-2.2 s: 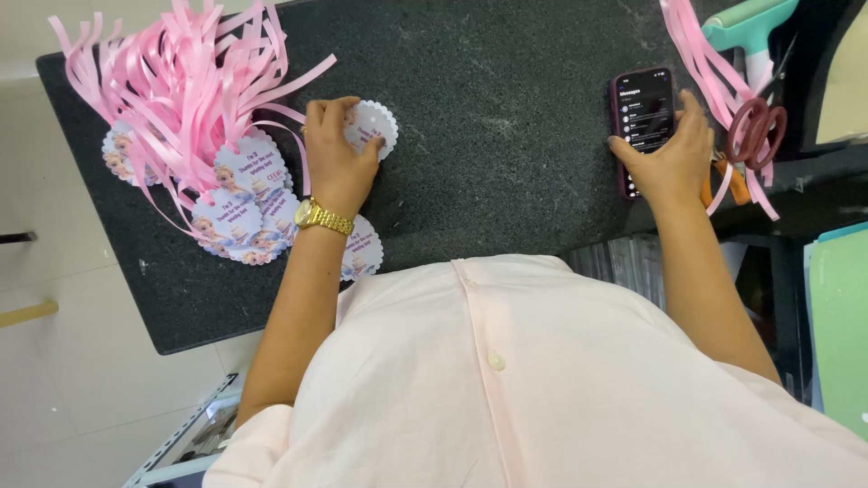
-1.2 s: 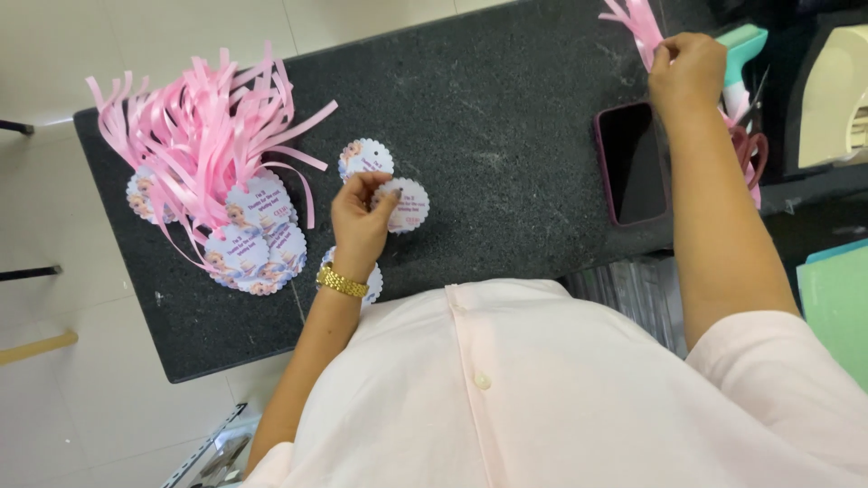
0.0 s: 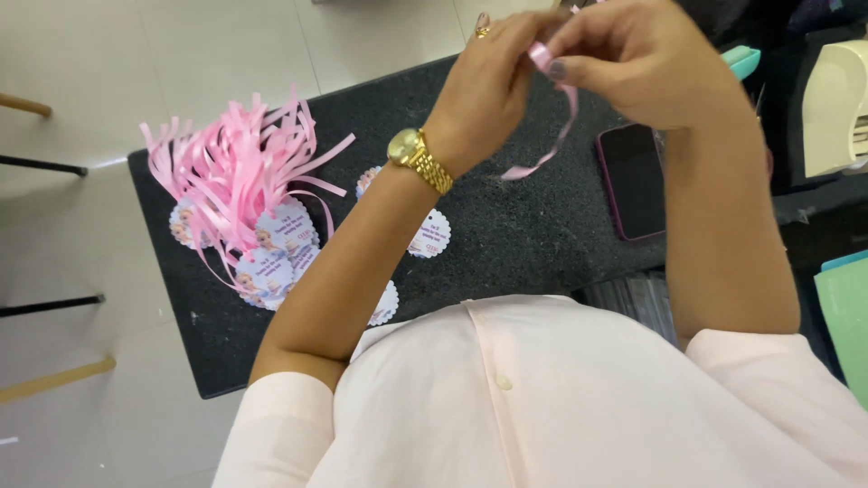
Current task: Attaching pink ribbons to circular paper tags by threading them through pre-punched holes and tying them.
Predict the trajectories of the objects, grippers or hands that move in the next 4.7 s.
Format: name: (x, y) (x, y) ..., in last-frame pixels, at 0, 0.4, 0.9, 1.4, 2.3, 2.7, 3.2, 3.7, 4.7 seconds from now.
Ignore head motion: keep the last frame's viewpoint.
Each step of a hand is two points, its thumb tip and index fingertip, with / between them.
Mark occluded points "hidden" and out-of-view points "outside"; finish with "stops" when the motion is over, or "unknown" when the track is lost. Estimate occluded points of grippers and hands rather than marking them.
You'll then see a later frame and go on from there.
round scalloped paper tag: (427, 233) (427, 233) (427, 233) (427, 233) (427, 233) (427, 232) (427, 230) (427, 229) (448, 288)
pink satin ribbon: (560, 88) (494, 65) (491, 54) (496, 114) (459, 146) (463, 145) (462, 151) (517, 140) (547, 143)
left hand: (536, 51)/(567, 29) (457, 48)/(484, 50) (470, 67)/(495, 81) (485, 149)/(470, 50) (464, 135)/(468, 145) (468, 140)/(469, 160) (464, 141)/(467, 159) (451, 261)/(421, 195) (449, 304)/(453, 295)
right hand: (547, 65)/(534, 61) (512, 90)/(497, 94) (506, 17)/(490, 25) (490, 41)/(480, 62) (484, 101)/(473, 89) (460, 115)/(454, 110) (456, 121)/(450, 116) (528, 85)/(520, 89) (564, 80)/(561, 89)

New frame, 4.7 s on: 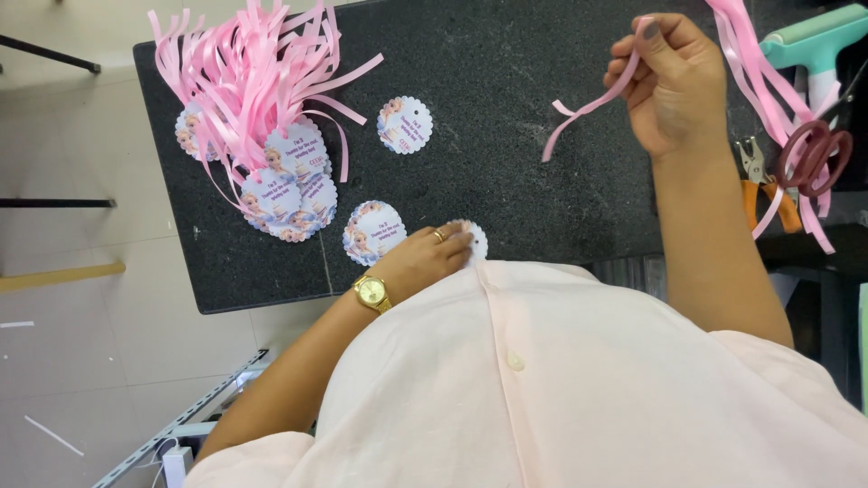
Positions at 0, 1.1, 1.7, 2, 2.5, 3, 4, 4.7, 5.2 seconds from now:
round scalloped paper tag: (464, 244) (477, 156) (468, 152) (476, 156) (472, 159) (475, 153) (473, 151) (464, 166) (462, 180)
pink satin ribbon: (605, 98) (497, 195) (491, 188) (503, 169) (469, 146) (471, 140) (477, 141) (504, 186) (477, 151)
left hand: (462, 261)/(467, 253) (469, 148)/(475, 133) (470, 147)/(474, 149) (453, 139)/(463, 139) (452, 132)/(459, 131) (455, 130)/(464, 127) (478, 140)/(476, 138) (458, 152)/(482, 117) (476, 151)/(481, 115)
right hand: (644, 21)/(637, 32) (485, 140)/(484, 131) (476, 136)/(473, 140) (494, 135)/(492, 121) (478, 142)/(468, 134) (480, 134)/(474, 130) (489, 138)/(481, 139) (479, 170)/(470, 142) (490, 169)/(478, 125)

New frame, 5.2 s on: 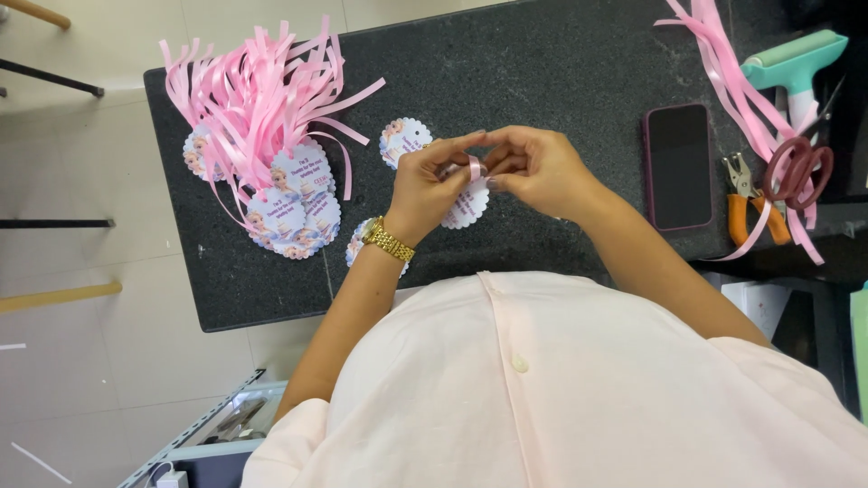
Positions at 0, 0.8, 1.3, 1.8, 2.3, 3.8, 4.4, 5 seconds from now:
round scalloped paper tag: (462, 197) (466, 213) (466, 218) (463, 214) (470, 210) (432, 167) (448, 174) (431, 171)
pink satin ribbon: (476, 169) (482, 133) (465, 170) (472, 174) (480, 171) (495, 179) (481, 210) (457, 162)
left hand: (475, 169)/(479, 135) (473, 180)/(467, 128) (467, 185)/(470, 137) (473, 177)/(454, 133) (480, 203)/(458, 141) (447, 180)/(452, 180) (469, 185)/(470, 186) (444, 160)/(438, 165)
right hand: (488, 186)/(476, 144) (483, 136)/(493, 127) (472, 179)/(481, 182) (475, 175)/(455, 157) (474, 175)/(474, 169) (567, 186)/(557, 135) (477, 168)/(479, 172) (488, 170)/(470, 162)

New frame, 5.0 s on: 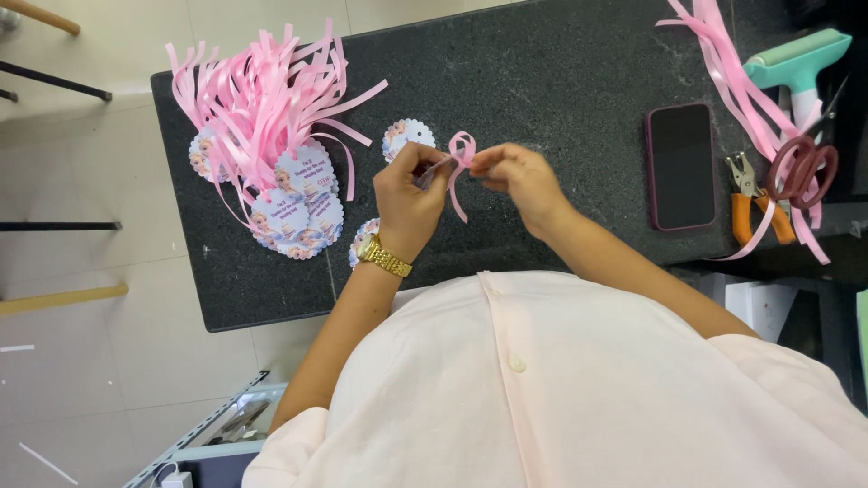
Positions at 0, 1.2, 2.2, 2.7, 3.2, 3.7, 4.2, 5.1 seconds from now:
round scalloped paper tag: (435, 171) (446, 167) (438, 158) (453, 162) (440, 166) (432, 163) (448, 188) (444, 187)
pink satin ribbon: (461, 163) (506, 118) (488, 161) (477, 167) (466, 176) (485, 159) (465, 163) (476, 166)
left hand: (448, 160)/(442, 165) (450, 159)/(440, 173) (467, 179)/(469, 177) (467, 181)/(473, 178) (444, 157)/(449, 163) (440, 157)/(444, 159) (454, 174)/(445, 159) (456, 177)/(447, 148)
right hand: (492, 171)/(474, 163) (533, 109)/(541, 112) (470, 168)/(469, 165) (477, 159)/(481, 170) (464, 172)/(462, 164) (504, 144)/(500, 157) (470, 156)/(460, 157) (469, 161)/(463, 163)

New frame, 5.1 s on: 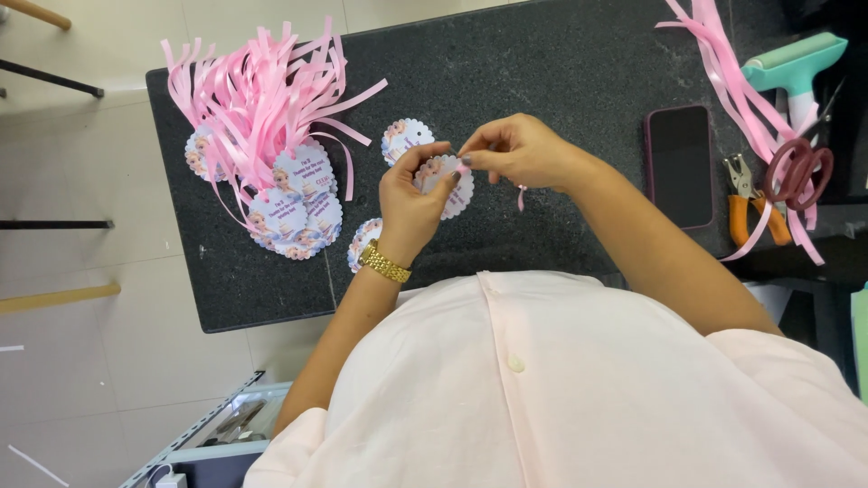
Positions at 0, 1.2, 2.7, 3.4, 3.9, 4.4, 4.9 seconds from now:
round scalloped paper tag: (445, 186) (455, 181) (446, 220) (285, 211) (282, 201) (278, 219) (278, 219)
pink satin ribbon: (477, 165) (491, 168) (461, 156) (280, 149) (279, 145) hidden hidden
pink satin ribbon: hidden hidden hidden hidden hidden (742, 52) (567, 126)
left hand: (457, 176)/(448, 146) (457, 180)/(466, 191) (459, 213)/(461, 192) (287, 191)/(270, 170) (291, 173)/(283, 165) (338, 163)/(335, 159) (524, 138)/(549, 105)
right hand: (470, 160)/(464, 162) (470, 182)/(484, 187) (459, 135)/(462, 144) (702, 71)/(682, 62) (728, 70)/(733, 84) (784, 55)/(784, 66) (576, 115)/(568, 105)

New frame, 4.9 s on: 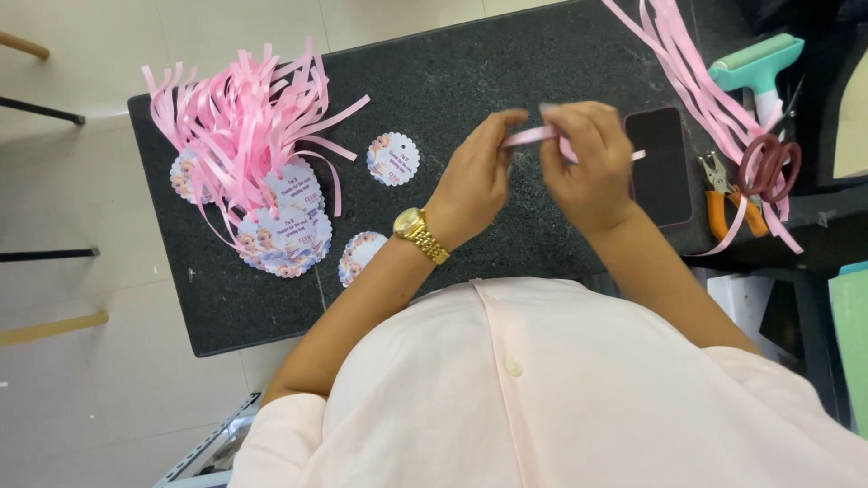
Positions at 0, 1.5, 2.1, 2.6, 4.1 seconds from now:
round scalloped paper tag: (393, 159) (393, 159) (394, 155) (484, 260) (456, 179)
pink satin ribbon: (542, 134) (468, 87) (508, 124) (538, 137) (468, 174)
left hand: (503, 147)/(524, 115) (467, 124)/(488, 135) (453, 196)/(399, 134) (471, 275)/(484, 254) (461, 188)/(455, 177)
right hand: (550, 123)/(542, 114) (465, 26)/(460, 19) (522, 78)/(522, 77) (550, 85)/(545, 86) (466, 178)/(464, 174)

